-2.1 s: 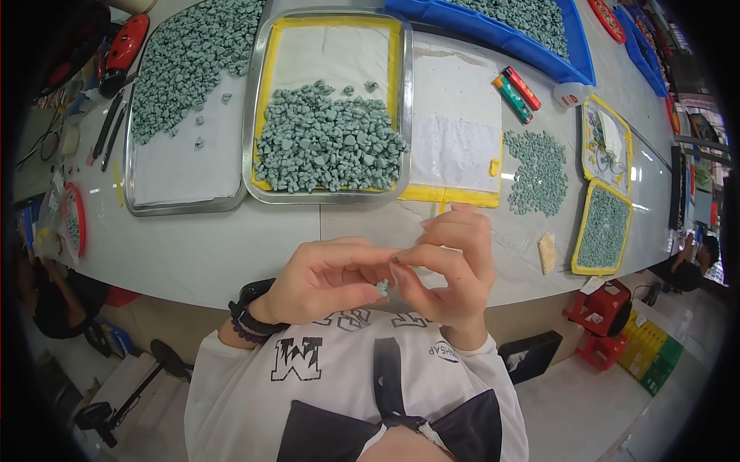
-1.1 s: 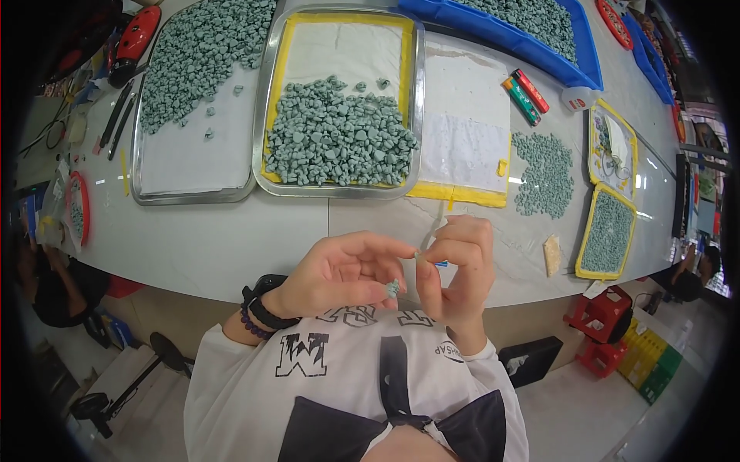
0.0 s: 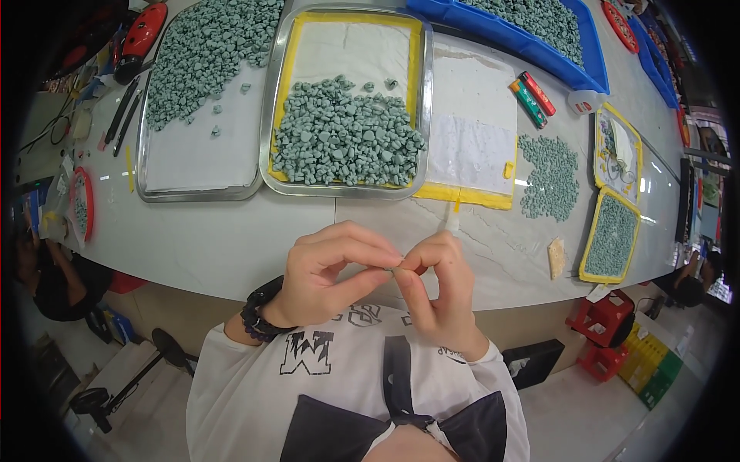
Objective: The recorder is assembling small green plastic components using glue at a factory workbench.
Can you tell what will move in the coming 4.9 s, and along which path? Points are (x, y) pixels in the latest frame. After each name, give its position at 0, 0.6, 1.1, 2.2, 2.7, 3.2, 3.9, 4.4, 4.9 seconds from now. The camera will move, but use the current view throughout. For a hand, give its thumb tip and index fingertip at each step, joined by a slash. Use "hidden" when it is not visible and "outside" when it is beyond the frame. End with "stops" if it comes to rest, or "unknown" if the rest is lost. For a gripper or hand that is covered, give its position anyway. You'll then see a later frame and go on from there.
green plastic component: (391, 270) (388, 276) (388, 280) (392, 276) (396, 283) hidden hidden (362, 283) hidden
left hand: (380, 280)/(391, 264) (381, 282)/(380, 270) (381, 288)/(381, 276) (382, 286)/(384, 273) (379, 292)/(379, 290) (379, 289)/(385, 287) (375, 292)/(381, 290) (352, 293)/(352, 282) (344, 260)/(348, 254)
right hand: (401, 271)/(408, 267) (402, 278)/(403, 277) (403, 285)/(404, 284) (403, 281)/(408, 275) (401, 294)/(406, 284) (399, 292)/(409, 283) (399, 288)/(401, 284) (373, 292)/(380, 283) (391, 273)/(390, 267)

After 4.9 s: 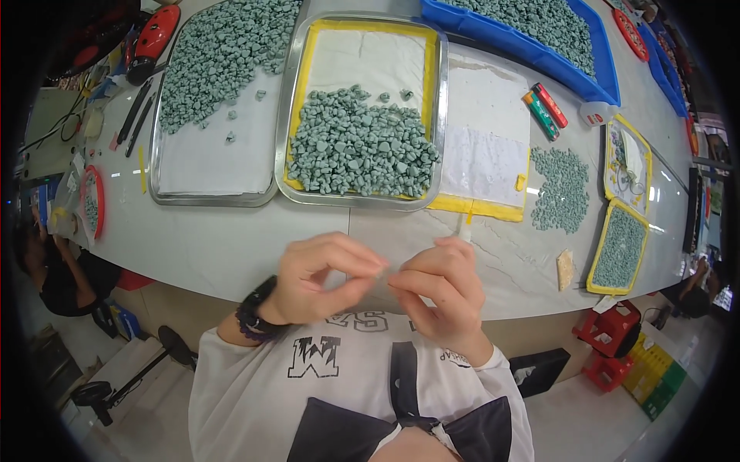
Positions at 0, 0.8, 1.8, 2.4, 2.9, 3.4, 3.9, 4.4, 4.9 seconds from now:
small glue bottle with yellow nozzle: (459, 252) (459, 252) (484, 322) (475, 317) (477, 319) (477, 310) (449, 253) stops
green plastic component: hidden hidden (398, 258) (400, 260) (398, 261) (388, 256) (393, 262) (399, 265) (408, 273)
left hand: (359, 269)/(363, 264) (371, 117)/(401, 102) (387, 271)/(402, 245) (388, 275)/(406, 244) (387, 276)/(404, 247) (382, 271)/(396, 246) (384, 272)/(398, 249) (386, 276)/(404, 252) (394, 283)/(412, 260)
right hand: (404, 283)/(403, 278) (492, 268)/(509, 245) (484, 359)/(444, 287) (466, 334)/(431, 280) (471, 331)/(435, 282) (453, 304)/(446, 270) (523, 237)/(527, 226) (544, 210)/(547, 209) (438, 290)/(438, 285)

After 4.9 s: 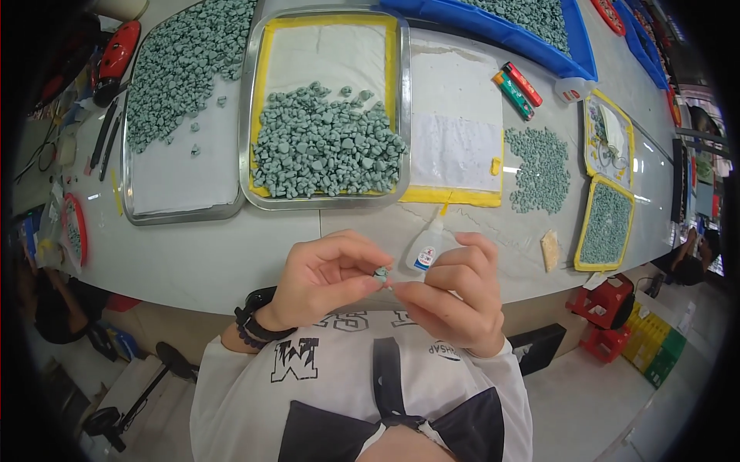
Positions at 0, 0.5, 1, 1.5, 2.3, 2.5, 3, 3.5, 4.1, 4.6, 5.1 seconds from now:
green plastic component: (380, 274) (381, 279) (380, 279) (383, 283) (382, 287) (381, 284) (372, 337) (371, 392) hidden hidden hidden
left hand: (368, 285)/(383, 261) (369, 290)/(386, 264) (370, 285)/(387, 268) (372, 292)/(389, 274) (372, 296)/(386, 277) (370, 294)/(384, 277) (360, 342)/(366, 338) (358, 388)/(365, 395) (279, 301)/(277, 295) (208, 153)/(204, 132) (223, 148)/(229, 127)
right hand: (414, 288)/(412, 285) (402, 285)/(397, 279) (400, 284)/(398, 278) (400, 289)/(398, 284) (404, 291)/(403, 287) (401, 288)/(400, 285) (385, 328)/(389, 340) (382, 384)/(383, 398) (424, 450)/(440, 445) outside (510, 307)/(515, 296)

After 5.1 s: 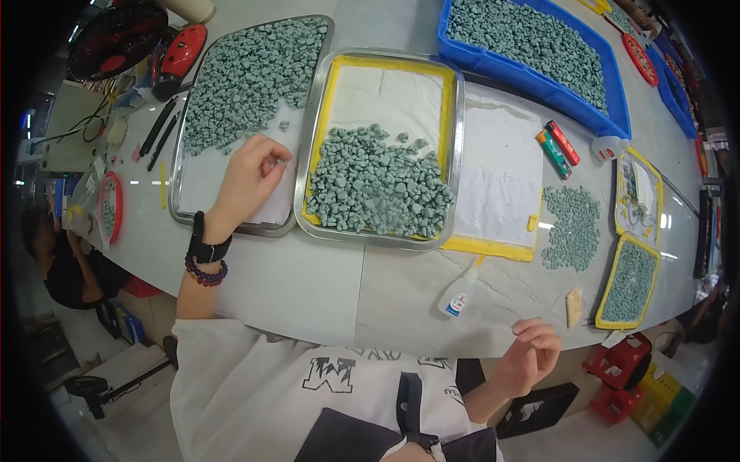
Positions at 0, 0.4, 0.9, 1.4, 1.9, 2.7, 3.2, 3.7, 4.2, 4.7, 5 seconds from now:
small glue bottle with yellow nozzle: (459, 296) (459, 296) (451, 295) (472, 351) (446, 336) (440, 332) (444, 335) (441, 335) (462, 315) (476, 300) (476, 300)
green plastic component: hidden hidden (353, 109) (405, 291) (403, 281) (402, 284) (402, 284) (402, 285) (391, 280) (392, 280) (396, 289)
left hand: (278, 170)/(286, 152) (369, 123)/(382, 115) (347, 115)/(357, 104) (395, 301)/(416, 284) (390, 291)/(411, 274) (389, 295)/(409, 275) unknown
right hand: (526, 355)/(532, 345) (504, 310)/(522, 286) (437, 314)/(458, 270) (448, 384)/(468, 320) (447, 354)/(420, 306) (431, 348)/(415, 301) (434, 349)/(419, 304) (432, 350)/(417, 304) (449, 303)/(461, 284) (556, 246)/(559, 239) (471, 302)/(474, 292)

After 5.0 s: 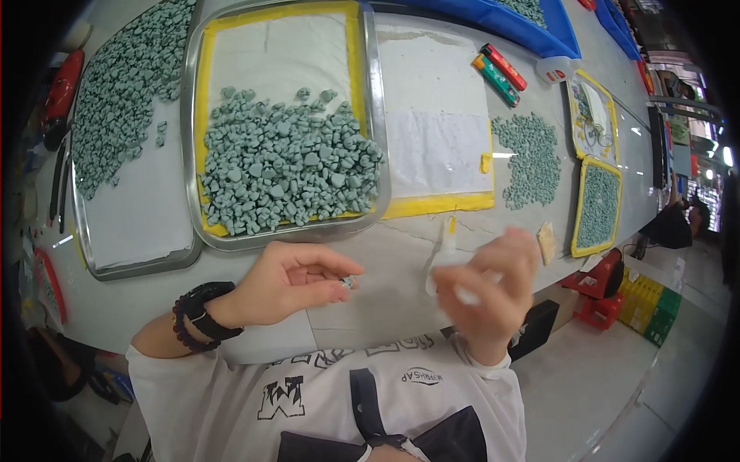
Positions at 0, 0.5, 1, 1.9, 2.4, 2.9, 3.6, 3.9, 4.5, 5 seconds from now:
green plastic component: (348, 282) (350, 291) (330, 290) (353, 280) (354, 283) (355, 290) (352, 288) (350, 285) (352, 278) hidden
left hand: (336, 288)/(357, 266) (338, 300)/(360, 271) (323, 296)/(343, 276) (338, 286)/(360, 269) (339, 286)/(362, 273) (341, 295)/(362, 285) (339, 294)/(361, 281) (334, 290)/(356, 277) (338, 285)/(357, 270) (342, 286)/(360, 274)
right hand: (443, 275)/(446, 266) (377, 278)/(375, 267) (358, 288)/(363, 280) (353, 290)/(371, 284) (355, 290)/(371, 285) (353, 301)/(370, 293) (363, 292)/(373, 286) (362, 290)/(367, 283) (365, 285)/(369, 277) (364, 287)/(365, 276)

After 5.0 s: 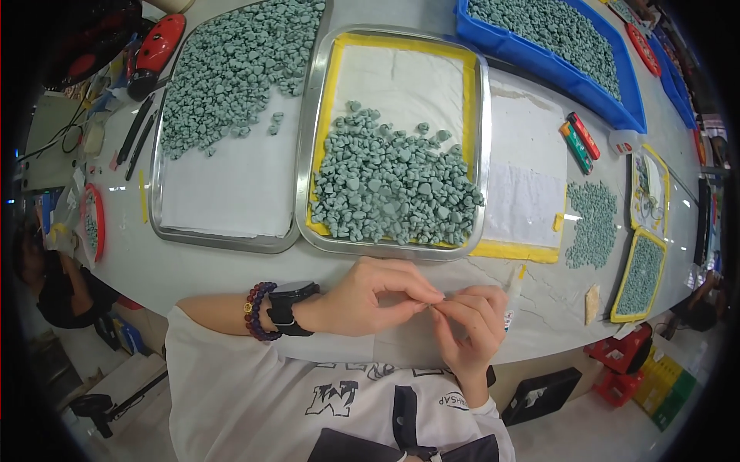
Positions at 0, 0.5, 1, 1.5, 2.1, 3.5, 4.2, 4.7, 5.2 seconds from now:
small glue bottle with yellow nozzle: (509, 306) (509, 306) (509, 306) (503, 339) (479, 365) (473, 361) (487, 305) stops
left hand: (416, 307)/(437, 299) (273, 145)/(291, 121) (347, 111)/(351, 106) (381, 213)/(396, 184) (412, 307)/(432, 288) (411, 312)/(434, 293) (407, 311)/(428, 291) stops
right hand: (433, 312)/(440, 302) (430, 327)/(436, 319) (533, 315)/(554, 295) (460, 349)/(505, 314) (469, 388)/(457, 331) (461, 370)/(446, 326) (504, 315)/(505, 299) (503, 363)/(501, 369) (573, 203)/(575, 200)

